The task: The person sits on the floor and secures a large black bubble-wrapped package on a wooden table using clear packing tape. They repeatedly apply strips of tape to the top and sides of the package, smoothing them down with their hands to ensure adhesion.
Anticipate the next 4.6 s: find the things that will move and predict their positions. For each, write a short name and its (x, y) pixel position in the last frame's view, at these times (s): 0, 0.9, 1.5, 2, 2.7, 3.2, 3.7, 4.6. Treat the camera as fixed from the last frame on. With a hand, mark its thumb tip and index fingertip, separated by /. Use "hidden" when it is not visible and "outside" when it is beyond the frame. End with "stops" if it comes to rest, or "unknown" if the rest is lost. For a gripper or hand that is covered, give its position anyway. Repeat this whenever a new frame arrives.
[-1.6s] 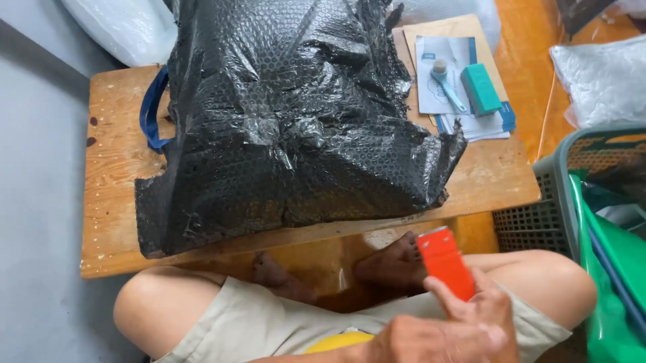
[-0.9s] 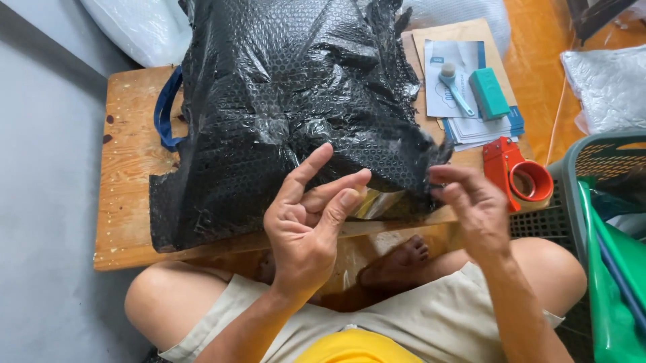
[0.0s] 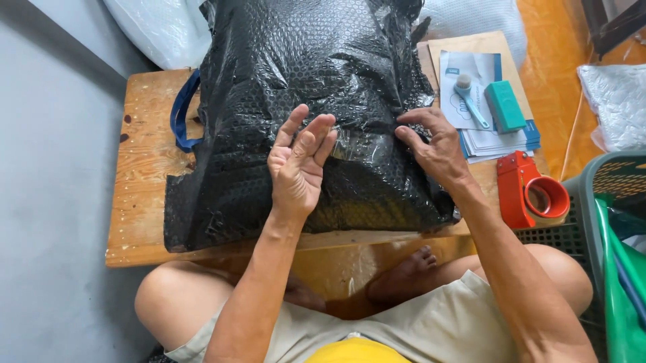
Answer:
strip of clear tape: (363, 146) (383, 141) (381, 147) (373, 144) (364, 132) (359, 132) stops
left hand: (307, 134)/(301, 108) (373, 181)/(348, 126) (336, 151)/(321, 113) (330, 138)/(297, 108) (330, 129)/(279, 98) (327, 128)/(287, 98) (328, 123)/(292, 93) (325, 132)/(313, 93)
right hand: (398, 131)/(398, 114) (389, 129)/(399, 132) (420, 158)/(399, 148) (426, 146)/(420, 150) (404, 128)/(402, 129) (391, 130)/(392, 129) (389, 127)/(390, 124) (389, 132)/(390, 126)

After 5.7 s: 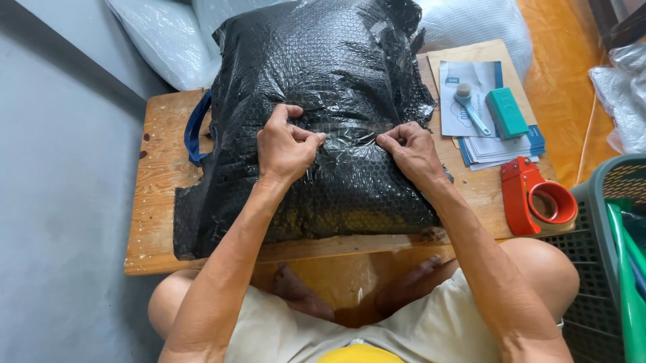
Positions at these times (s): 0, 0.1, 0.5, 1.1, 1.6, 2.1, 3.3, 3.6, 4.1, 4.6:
left hand: (318, 137)/(299, 112) (318, 135)/(300, 113) (317, 130)/(298, 110) (316, 130)/(299, 113) (315, 132)/(299, 111) (362, 171)/(351, 132) (315, 132)/(270, 90) stops
right hand: (380, 141)/(381, 142) (377, 141)/(380, 142) (366, 144)/(376, 131) (323, 165)/(361, 127) (331, 155)/(375, 126) (343, 166)/(375, 126) (363, 130)/(372, 111) (370, 141)/(373, 113) (371, 139)/(376, 114) (371, 148)/(374, 118)

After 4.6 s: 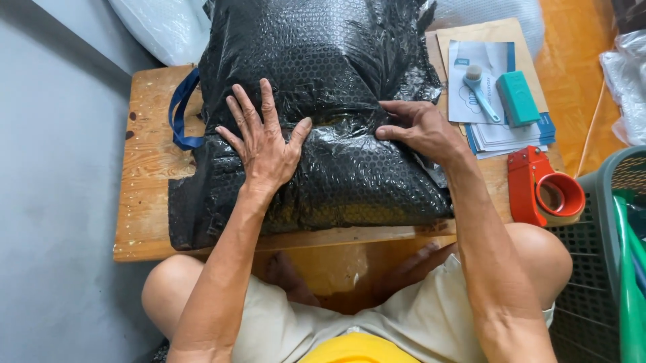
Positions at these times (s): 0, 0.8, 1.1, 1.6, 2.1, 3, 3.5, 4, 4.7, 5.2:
left hand: (311, 120)/(265, 80) (327, 157)/(277, 111) (270, 135)/(229, 101) (261, 136)/(228, 99) (298, 159)/(286, 121) (317, 155)/(289, 106) (257, 137)/(249, 115) (223, 137)/(222, 129) (205, 155)/(197, 140) (220, 172)/(212, 157)
right hand: (375, 141)/(379, 108) (326, 169)/(338, 125) (322, 177)/(341, 125) (306, 185)/(322, 130) (301, 184)/(317, 122) (354, 172)/(380, 120) (392, 169)/(410, 129) (421, 169)/(461, 101) (272, 198)/(264, 159) (273, 198)/(266, 159)

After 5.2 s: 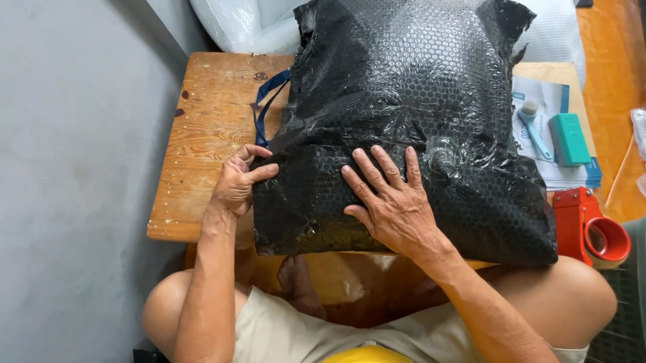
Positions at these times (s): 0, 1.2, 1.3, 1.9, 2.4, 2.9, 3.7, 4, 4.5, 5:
red tape dispenser: (589, 230) (577, 218) (577, 219) (615, 270) (458, 313) (407, 320) (408, 342) (406, 332) (443, 311) (509, 313)
strip of clear tape: hidden hidden hidden hidden hidden hidden (379, 278) (393, 279) (465, 330) (529, 334)
left hand: (279, 170)/(271, 154) (293, 152)/(287, 135) (303, 162)/(298, 143) (293, 149)/(288, 145) (399, 261)/(413, 242) (392, 269)/(380, 240) (367, 252)/(349, 226) (386, 272)/(367, 242) outside outside
right hand: (343, 207)/(344, 167) (561, 228)/(595, 237) (557, 228)/(586, 239) (617, 292)/(617, 277) (471, 343)/(462, 306) (412, 347)/(407, 331) outside/(403, 350) (404, 359)/(405, 342) (434, 344)/(432, 337) (475, 333)/(496, 326)

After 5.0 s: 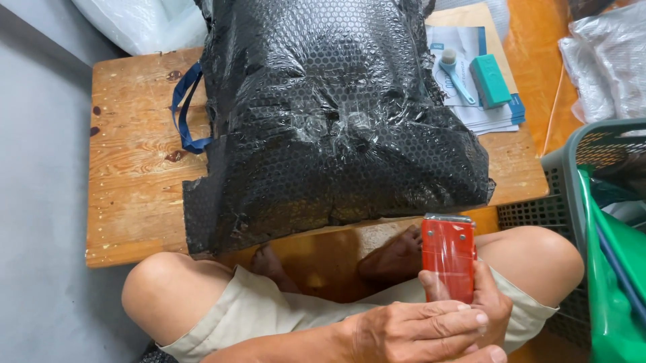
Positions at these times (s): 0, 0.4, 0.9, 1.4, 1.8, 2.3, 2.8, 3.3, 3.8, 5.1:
black bubble-wrapped package: (327, 101) (327, 101) (327, 101) (327, 101) (327, 101) (327, 101) (321, 95) (316, 95) (320, 90) (303, 91)
red tape dispenser: (448, 258) (497, 214) (530, 162) (500, 168) stops
strip of clear tape: (450, 274) (408, 244) (354, 206) (303, 176) (260, 155) (215, 131) (243, 96) (235, 110) (240, 115) (234, 123)
left hand: (479, 347)/(496, 342) (478, 344)/(493, 339) (326, 202)/(308, 160) (257, 162)/(242, 123) (201, 147)/(187, 122) (185, 138)/(126, 111) (199, 137)/(192, 138) (210, 151)/(213, 127) (214, 130)/(229, 138) (168, 142)/(190, 131)
right hand: (423, 283)/(441, 272) (481, 232)/(494, 229) (506, 169)/(535, 180) (369, 188)/(365, 164) (304, 153)/(302, 152) (248, 130)/(251, 120) (287, 89)/(291, 78) (280, 100)/(285, 98) (282, 104)/(286, 103) (274, 112)/(278, 109)

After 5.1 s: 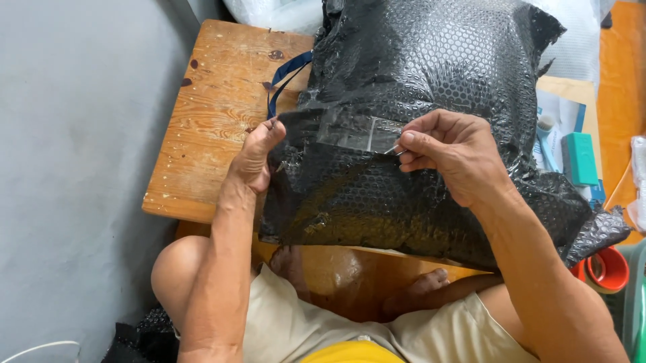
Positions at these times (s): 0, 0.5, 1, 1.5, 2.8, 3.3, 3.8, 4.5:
black bubble-wrapped package: (419, 121) (413, 122) (409, 121) (409, 122) (403, 122) (408, 124) (388, 130) (388, 130)
strip of clear tape: (359, 132) (335, 133) (336, 131) (335, 130) (333, 123) (347, 115) (293, 129) (337, 128)
left hand: (281, 126)/(286, 119) (311, 138)/(282, 116) (305, 135)/(267, 112) (297, 134)/(272, 120) (302, 143)/(271, 109) (306, 150)/(284, 116) (253, 115)/(283, 104) (298, 124)/(269, 89)
right hand: (406, 135)/(407, 133) (375, 132)/(378, 129) (374, 129)/(377, 127) (375, 130)/(377, 127) (361, 111)/(370, 106) (354, 95)/(358, 91) (275, 110)/(288, 108) (375, 136)/(383, 107)

